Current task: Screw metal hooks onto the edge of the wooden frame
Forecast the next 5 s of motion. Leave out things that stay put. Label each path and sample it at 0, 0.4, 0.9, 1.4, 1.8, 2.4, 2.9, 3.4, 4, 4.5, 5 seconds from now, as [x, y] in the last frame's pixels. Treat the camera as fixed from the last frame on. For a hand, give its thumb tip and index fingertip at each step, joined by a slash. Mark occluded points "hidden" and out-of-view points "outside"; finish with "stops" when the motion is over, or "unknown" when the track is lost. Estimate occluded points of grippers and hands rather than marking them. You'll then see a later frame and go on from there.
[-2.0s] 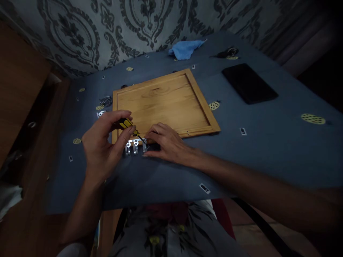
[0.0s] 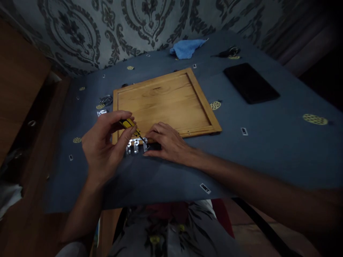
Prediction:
yellow and black screwdriver: [131, 127] [131, 127] [130, 128] [131, 128] [112, 127] [129, 127] stops
left hand: [135, 127]/[132, 114] [136, 127]/[134, 115] [138, 128]/[135, 115] [139, 131]/[134, 115] [117, 120]/[105, 107] [135, 125]/[129, 114] [139, 128]/[134, 114] [136, 130]/[136, 117] [133, 128]/[131, 115] [136, 129]/[135, 115] [138, 128]/[135, 117]

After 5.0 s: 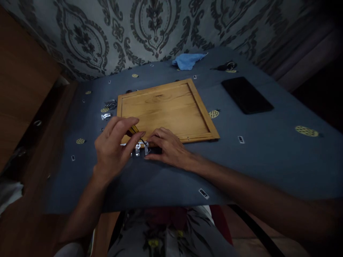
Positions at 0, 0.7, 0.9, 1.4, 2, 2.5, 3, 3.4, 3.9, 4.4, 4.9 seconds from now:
left hand: [142, 132]/[140, 122] [137, 133]/[136, 119] [134, 128]/[130, 114] [140, 133]/[140, 120] [144, 141]/[146, 129] [147, 138]/[147, 126] [142, 135]/[142, 122] [134, 129]/[133, 116] [139, 133]/[139, 119] [141, 135]/[142, 122] [143, 139]/[146, 127]

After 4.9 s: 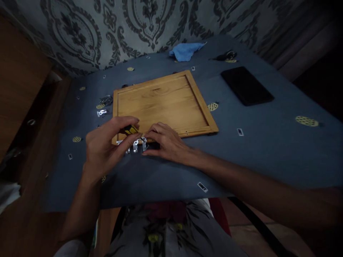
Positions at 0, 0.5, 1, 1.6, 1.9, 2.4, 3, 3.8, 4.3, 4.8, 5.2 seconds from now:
yellow and black screwdriver: [132, 131] [133, 126] [132, 126] [133, 128] [133, 128] [134, 128] [130, 127] [131, 127] [131, 128] [134, 130] [125, 126]
left hand: [139, 134]/[141, 121] [136, 131]/[141, 112] [137, 129]/[140, 114] [137, 130]/[134, 115] [137, 131]/[138, 117] [137, 132]/[141, 116] [133, 128]/[134, 114] [133, 127]/[137, 114] [139, 128]/[141, 116] [137, 135]/[139, 118] [130, 129]/[126, 111]

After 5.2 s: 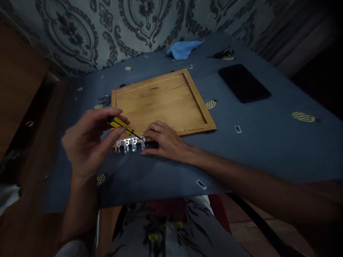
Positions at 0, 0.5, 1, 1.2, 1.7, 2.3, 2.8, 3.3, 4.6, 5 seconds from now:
yellow and black screwdriver: [122, 125] [125, 124] [128, 125] [128, 126] [129, 127] [130, 126] [129, 127] [131, 127] [127, 125] [130, 128]
left hand: [127, 128]/[122, 110] [131, 127]/[125, 112] [135, 129]/[128, 114] [135, 130]/[129, 114] [135, 131]/[130, 116] [135, 130]/[134, 113] [137, 129]/[139, 114] [136, 130]/[135, 116] [134, 128]/[130, 113] [136, 131]/[134, 117]

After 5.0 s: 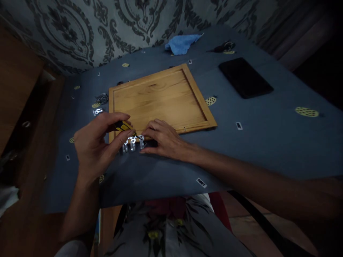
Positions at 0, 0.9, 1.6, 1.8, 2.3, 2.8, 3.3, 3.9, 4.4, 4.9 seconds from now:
yellow and black screwdriver: [126, 127] [128, 130] [128, 129] [129, 129] [111, 125] [123, 125] [126, 125] [125, 125] [127, 125] [129, 126]
left hand: [133, 130]/[130, 115] [133, 133]/[135, 121] [138, 131]/[138, 122] [138, 130]/[138, 123] [113, 121]/[105, 105] [132, 127]/[126, 116] [133, 129]/[131, 115] [132, 125]/[129, 116] [134, 127]/[132, 116] [138, 128]/[136, 120]

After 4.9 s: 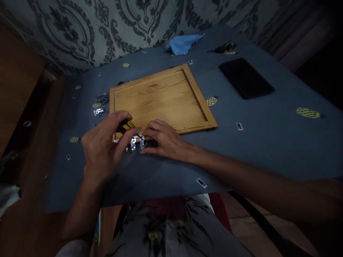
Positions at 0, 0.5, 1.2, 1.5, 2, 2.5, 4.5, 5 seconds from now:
yellow and black screwdriver: [130, 126] [127, 127] [107, 117] [125, 118] [134, 121] [136, 123] stops
silver metal hook: [98, 111] [98, 111] [98, 111] [98, 111] [98, 111] [98, 111] [96, 112] [106, 108]
left hand: [139, 128]/[137, 120] [135, 129]/[132, 119] [111, 112]/[101, 109] [128, 119]/[121, 115] [131, 122]/[133, 121] [128, 119]/[133, 119] [97, 112]/[94, 108] [102, 108]/[101, 107]
right hand: [138, 154]/[141, 138] [138, 154]/[141, 138] [139, 151]/[141, 137] [142, 139]/[140, 127] [151, 131]/[145, 123] [151, 131]/[146, 126] [149, 133]/[146, 133] unknown

